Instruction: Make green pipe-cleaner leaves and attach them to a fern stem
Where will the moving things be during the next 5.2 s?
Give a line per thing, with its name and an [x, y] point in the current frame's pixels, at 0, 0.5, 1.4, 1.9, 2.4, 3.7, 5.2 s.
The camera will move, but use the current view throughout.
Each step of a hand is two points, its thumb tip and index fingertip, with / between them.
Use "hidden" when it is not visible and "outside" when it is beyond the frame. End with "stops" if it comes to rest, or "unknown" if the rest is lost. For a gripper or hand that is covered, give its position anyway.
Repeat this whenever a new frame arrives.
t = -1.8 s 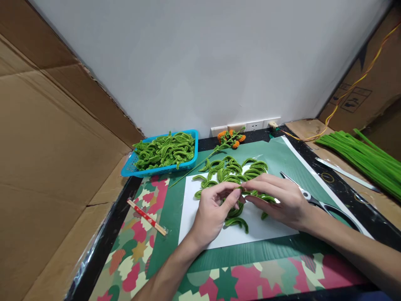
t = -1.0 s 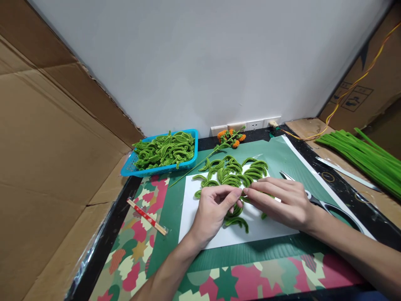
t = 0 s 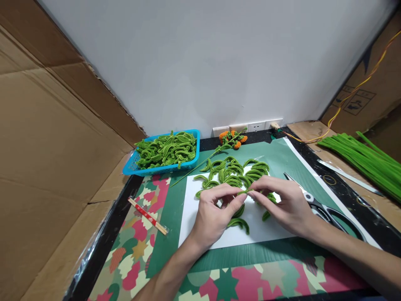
left hand: [247, 195]/[248, 196] [244, 194]/[244, 199] [244, 198]/[247, 203] [243, 202]/[251, 201] [249, 198]/[254, 203] [239, 204]/[254, 201] [253, 194]/[251, 208]
right hand: [251, 192]/[250, 196] [246, 196]/[245, 194] [249, 200]/[246, 199] [247, 195]/[255, 208] [257, 199]/[253, 203] [239, 193]/[261, 210] [255, 196]/[247, 195]

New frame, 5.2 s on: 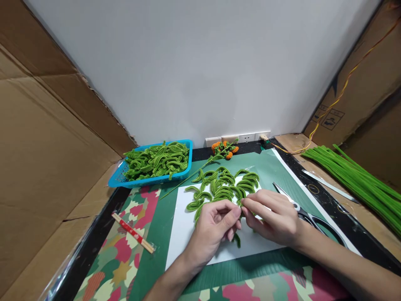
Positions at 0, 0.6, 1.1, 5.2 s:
left hand: [244, 207]/[243, 221] [248, 219]/[246, 220] [251, 222]/[250, 217] [243, 231]/[236, 215]
right hand: [246, 208]/[238, 208] [251, 215]/[236, 210] [246, 214]/[239, 216] unknown

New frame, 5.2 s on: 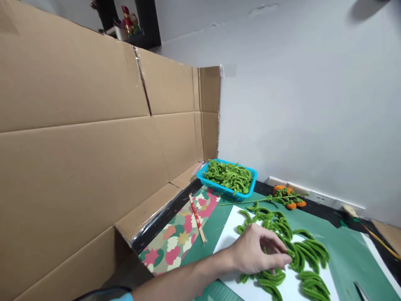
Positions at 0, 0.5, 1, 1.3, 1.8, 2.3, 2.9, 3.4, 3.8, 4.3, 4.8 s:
small green pipe-cleaner leaf: hidden hidden [299, 237] [313, 243] [325, 252] [324, 253] outside outside stops
long green pipe cleaner: hidden hidden hidden hidden hidden hidden hidden hidden hidden outside [319, 235]
left hand: [301, 273]/[290, 256] [302, 259]/[293, 253] [295, 245]/[296, 242] [298, 251]/[305, 252] [299, 258]/[307, 256] [297, 255]/[306, 258] [294, 256]/[301, 264] [288, 242]/[290, 244] [289, 245]/[289, 249] [287, 244]/[289, 248] [281, 231]/[289, 222]

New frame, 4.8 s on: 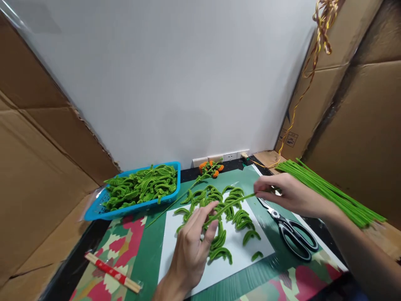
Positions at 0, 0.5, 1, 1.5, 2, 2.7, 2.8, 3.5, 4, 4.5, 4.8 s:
long green pipe cleaner: [237, 201] [230, 193] [237, 184] [239, 198] [248, 223] [247, 223] [246, 223] [246, 229] [243, 226] [245, 233] [243, 229]
left hand: [214, 221]/[218, 206] [220, 216]/[221, 216] [234, 220]/[236, 220] [252, 229]/[255, 233] [261, 239]/[260, 243] [260, 244]/[259, 251] [259, 243]/[258, 248] [263, 258]/[261, 261] [259, 250]/[258, 256] [263, 261]/[259, 265] [259, 253]/[258, 256]
right hand: [257, 194]/[260, 198] [238, 184]/[244, 189] [239, 187]/[238, 194] [243, 186]/[225, 190] [238, 197]/[229, 211] [240, 199]/[227, 216] [248, 186]/[230, 212] [243, 187]/[227, 205] [240, 189]/[231, 197] [238, 196]/[234, 201] [239, 193]/[235, 198]

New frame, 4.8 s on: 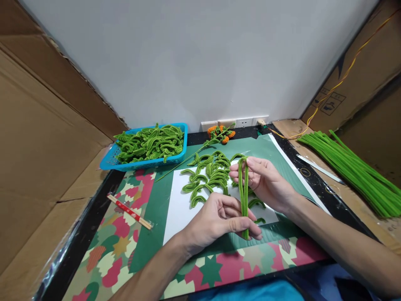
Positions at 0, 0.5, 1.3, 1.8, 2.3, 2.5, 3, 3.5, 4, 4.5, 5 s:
long green pipe cleaner: [244, 197] [245, 197] [245, 191] [233, 179] [233, 191] [234, 186] [218, 175] [245, 170] [236, 173] [232, 177] [229, 181]
left hand: [258, 223]/[255, 223] [260, 227]/[256, 227] [255, 214]/[253, 217] [235, 186]/[239, 190] [239, 190]/[243, 202] [237, 189]/[239, 195] [220, 177]/[219, 176] [221, 177]/[228, 177] [219, 175]/[220, 174] [223, 179]/[222, 177] [227, 182]/[226, 181]
right hand: [244, 160]/[239, 165] [242, 163]/[238, 159] [248, 156]/[245, 154] [246, 159]/[241, 157] [242, 164]/[238, 160] [244, 161]/[243, 159] [231, 193]/[228, 187] [234, 183]/[230, 183] [239, 174]/[236, 173] [235, 179]/[233, 179] [234, 183]/[232, 184]

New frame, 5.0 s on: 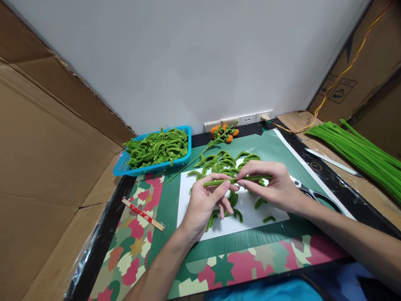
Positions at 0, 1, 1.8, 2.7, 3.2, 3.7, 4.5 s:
long green pipe cleaner: [234, 180] [234, 180] [230, 180] [229, 181] [233, 187] [238, 192] [232, 185]
left hand: [233, 181]/[231, 180] [230, 179]/[225, 184] [229, 175]/[226, 184] [227, 181]/[228, 187] [232, 185]/[232, 191] [238, 193]/[238, 197] [233, 184]/[231, 186]
right hand: [240, 182]/[237, 183] [245, 180]/[238, 182] [244, 182]/[240, 180] [237, 182]/[237, 188] [241, 186]/[243, 195] [241, 193]/[249, 205] [243, 185]/[234, 189]

